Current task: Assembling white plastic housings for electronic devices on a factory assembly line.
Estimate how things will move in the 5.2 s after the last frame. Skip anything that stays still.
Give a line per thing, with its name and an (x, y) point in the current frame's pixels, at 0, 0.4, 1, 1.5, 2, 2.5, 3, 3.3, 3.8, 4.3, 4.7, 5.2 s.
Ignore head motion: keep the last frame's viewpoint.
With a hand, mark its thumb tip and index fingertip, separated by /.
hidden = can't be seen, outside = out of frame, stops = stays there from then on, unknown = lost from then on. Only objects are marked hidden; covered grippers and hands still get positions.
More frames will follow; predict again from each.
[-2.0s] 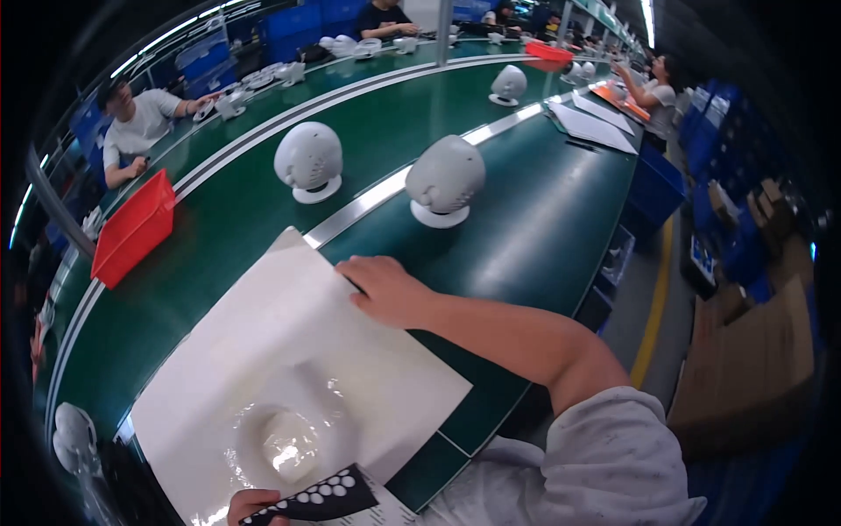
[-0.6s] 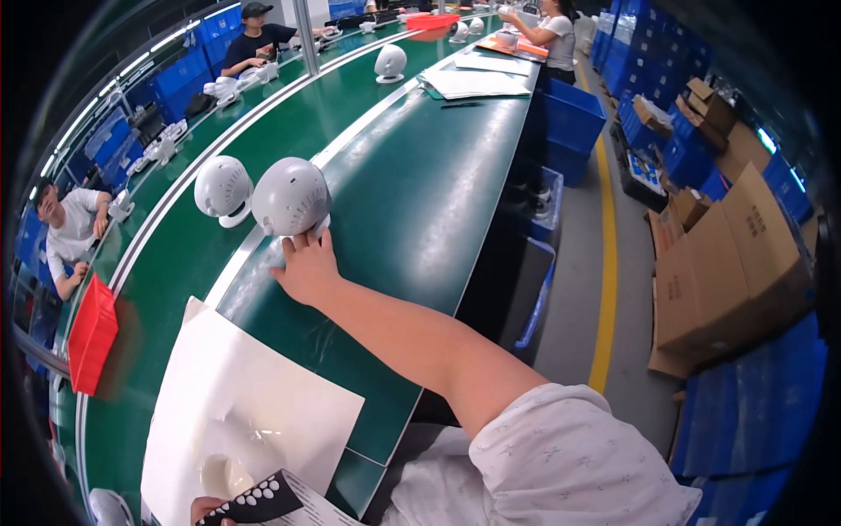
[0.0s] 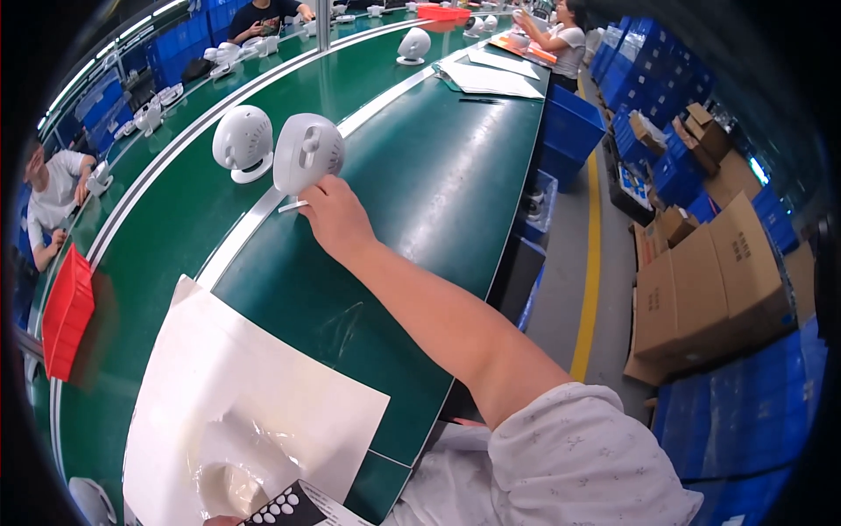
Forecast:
white desk fan with ring base: (307, 158) (308, 158) (159, 383) (205, 513) (204, 511) (213, 475) stops
black adhesive foot pad sheet: (286, 508) (267, 505) (281, 512) (326, 515) (334, 516) outside outside outside outside outside outside outside
left hand: outside/(234, 525) outside/(222, 516) outside outside outside outside outside outside outside outside outside outside
right hand: (305, 214)/(301, 196) (303, 209)/(304, 200) (177, 359)/(180, 359) (201, 505)/(192, 484) (205, 508)/(196, 487) (357, 496)/(302, 439) (339, 523)/(306, 480) (343, 506)/(316, 465) outside outside outside outside

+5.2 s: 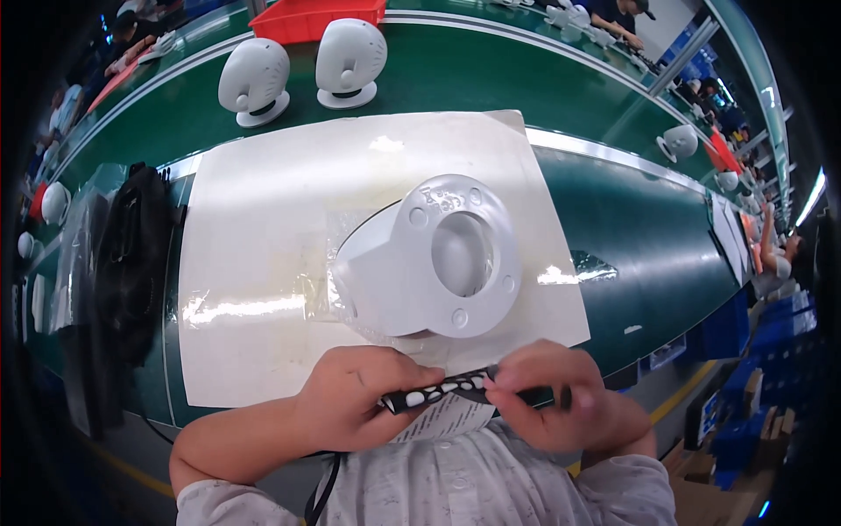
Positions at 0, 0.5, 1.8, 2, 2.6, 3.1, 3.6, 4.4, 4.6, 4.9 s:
white desk fan with ring base: (431, 260) (414, 264) (356, 258) (353, 258) (393, 253) (422, 254) (435, 247) (462, 242) (474, 247) (602, 140)
black adhesive foot pad sheet: (453, 388) (442, 369) (391, 348) (378, 345) (417, 351) (447, 358) (467, 349) (483, 339) (479, 357) (457, 358)
left hand: (421, 399)/(439, 375) (376, 384)/(404, 366) (348, 363)/(363, 342) (341, 361)/(349, 339) (387, 362)/(389, 337) (420, 364)/(413, 351) (422, 360)/(421, 344) (439, 353)/(436, 339) (432, 369)/(434, 349) (406, 368)/(401, 349)
right hand: (492, 402)/(509, 384) (466, 188)/(526, 73) (370, 220)/(361, 175) (354, 270)/(356, 208) (436, 337)/(442, 300) (468, 365)/(472, 330) (523, 293)/(527, 283) (535, 277)/(527, 235) (515, 272)/(496, 251) (596, 161)/(599, 150)

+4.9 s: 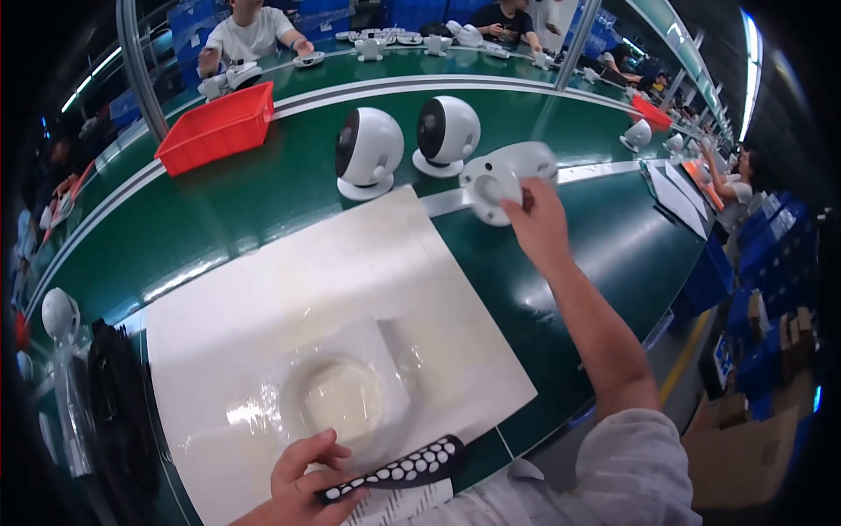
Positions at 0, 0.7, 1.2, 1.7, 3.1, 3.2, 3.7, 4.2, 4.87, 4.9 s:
white desk fan with ring base: (510, 179) (499, 143) stops
white desk fan with ring base: (447, 133) (451, 134) (455, 148) (265, 394) (248, 367) stops
black adhesive foot pad sheet: (397, 471) (372, 469) (339, 452) (355, 465) (294, 457) (286, 457) (282, 451) (281, 452) (270, 461) (293, 460)
left hand: (354, 488)/(341, 478) (315, 482)/(302, 470) (303, 463)/(293, 449) (306, 486)/(309, 472) (270, 462)/(260, 446) (266, 459)/(255, 443) (267, 469)/(259, 452) (276, 468)/(263, 454) (284, 485)/(261, 463) (283, 484)/(261, 463)
right hand: (509, 203)/(511, 189) (431, 186)/(439, 181) (443, 163)/(449, 156) (262, 363)/(265, 358) (356, 394)/(356, 351) (303, 472)/(285, 431) (309, 465)/(307, 437) (304, 457)/(287, 446) (263, 517)/(242, 512) (266, 521)/(243, 510)

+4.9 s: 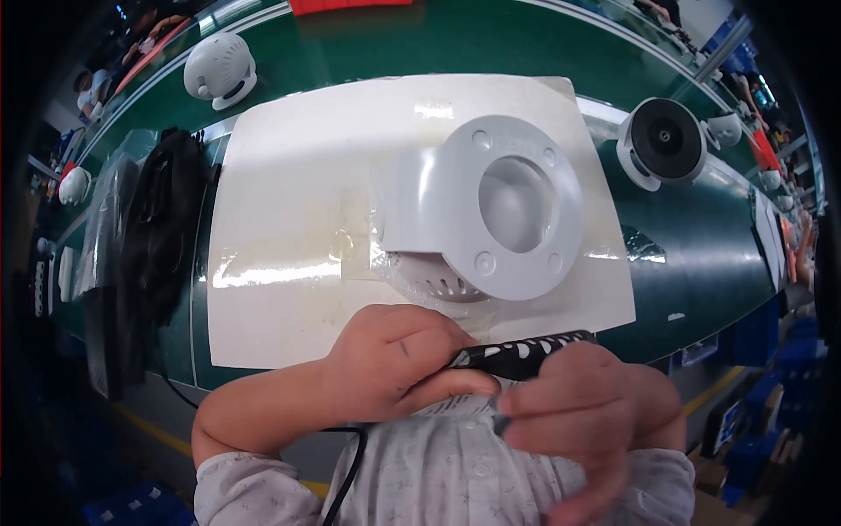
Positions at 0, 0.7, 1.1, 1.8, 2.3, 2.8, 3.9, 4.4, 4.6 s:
white desk fan with ring base: (489, 208) (402, 250) (359, 254) (346, 249) (363, 238) (378, 241) (357, 251) (376, 240) (389, 240)
black adhesive foot pad sheet: (519, 355) (441, 362) (414, 360) (404, 359) (408, 359) (402, 357) (417, 369) (434, 360) (454, 365)
left hand: (481, 390)/(455, 355) (382, 365)/(364, 351) (364, 367)/(343, 353) (370, 365)/(350, 348) (394, 369)/(359, 347) (394, 384)/(349, 358) (379, 395)/(350, 378) (391, 387)/(359, 375) (399, 379)/(372, 363)
right hand: (525, 459)/(528, 448) (484, 210)/(450, 77) (422, 283)/(369, 218) (393, 257)/(338, 186) (380, 335)/(410, 300) (425, 385)/(412, 347) (422, 389)/(425, 391) (440, 380)/(441, 379) (484, 325)/(501, 307)

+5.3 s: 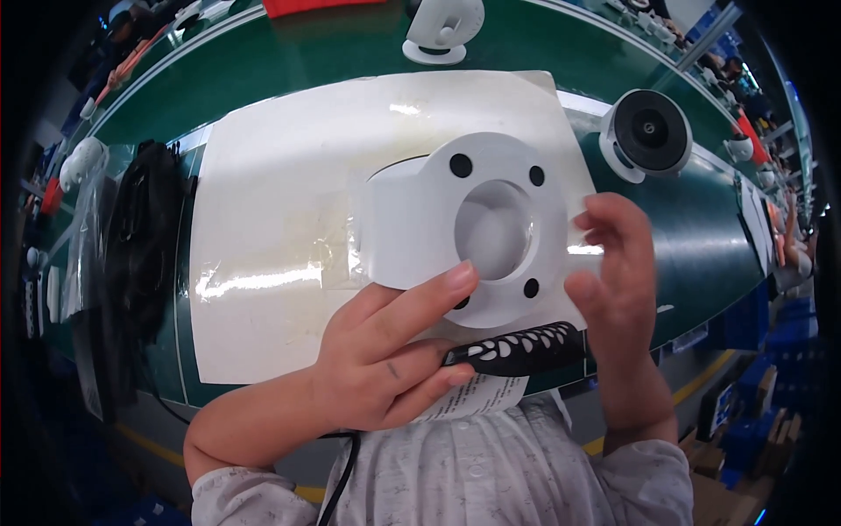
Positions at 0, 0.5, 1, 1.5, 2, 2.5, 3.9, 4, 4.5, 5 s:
white desk fan with ring base: (470, 226) hidden (604, 20) (651, 83) stops
white desk fan with ring base: (443, 26) (443, 26) (443, 26) (511, 31) (520, 23) (455, 251) (461, 230) stops
black adhesive foot pad sheet: (515, 350) (497, 372) (504, 371) (504, 372) (509, 394) (503, 395) (482, 361) (490, 356) (471, 360) (478, 379)
left hand: (457, 367)/(433, 353) (416, 390)/(396, 357) (427, 382)/(404, 358) (431, 372)/(400, 359) (436, 412)/(432, 375) (438, 415)/(465, 382) (460, 384)/(461, 354) (456, 379)/(453, 351) (459, 377)/(449, 361) (466, 390)/(461, 376)
right hand: (548, 291)/(557, 225) (552, 102)/(556, 73) (554, 69)/(549, 65) (499, 80)/(500, 82) (503, 57)/(508, 43) (470, 212)/(456, 170) (514, 371)/(533, 342) (521, 362)/(542, 343) (511, 372)/(542, 371) (518, 382)/(527, 367)

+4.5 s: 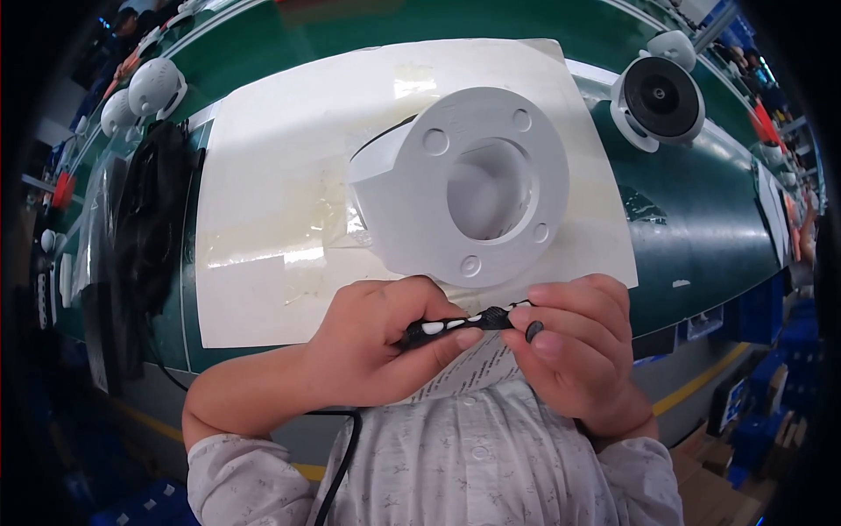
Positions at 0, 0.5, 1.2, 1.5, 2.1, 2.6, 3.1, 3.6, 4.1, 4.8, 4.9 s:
black adhesive foot pad sheet: (470, 323) (475, 344) (530, 313) (531, 306) (519, 304) (506, 314) (512, 313) (500, 316) (518, 317) (516, 327) (509, 328)
left hand: (459, 342)/(448, 324) (465, 356)/(459, 340) (452, 332)/(463, 321) (458, 320)/(467, 316) (455, 325)/(463, 318) (453, 325)/(465, 317) (454, 326)/(466, 316) (454, 321)/(468, 318) (449, 327)/(463, 315) (427, 337)/(452, 325) (424, 336)/(451, 324)
right hand: (514, 340)/(541, 339) (518, 350)/(521, 331) (552, 139)/(575, 5) (515, 140)/(529, 7) (509, 228)/(519, 175) (489, 282)/(507, 258) (494, 346)/(503, 261) (495, 288)/(509, 254) (541, 361)/(556, 286) (556, 337)/(562, 279) (547, 347)/(558, 291)

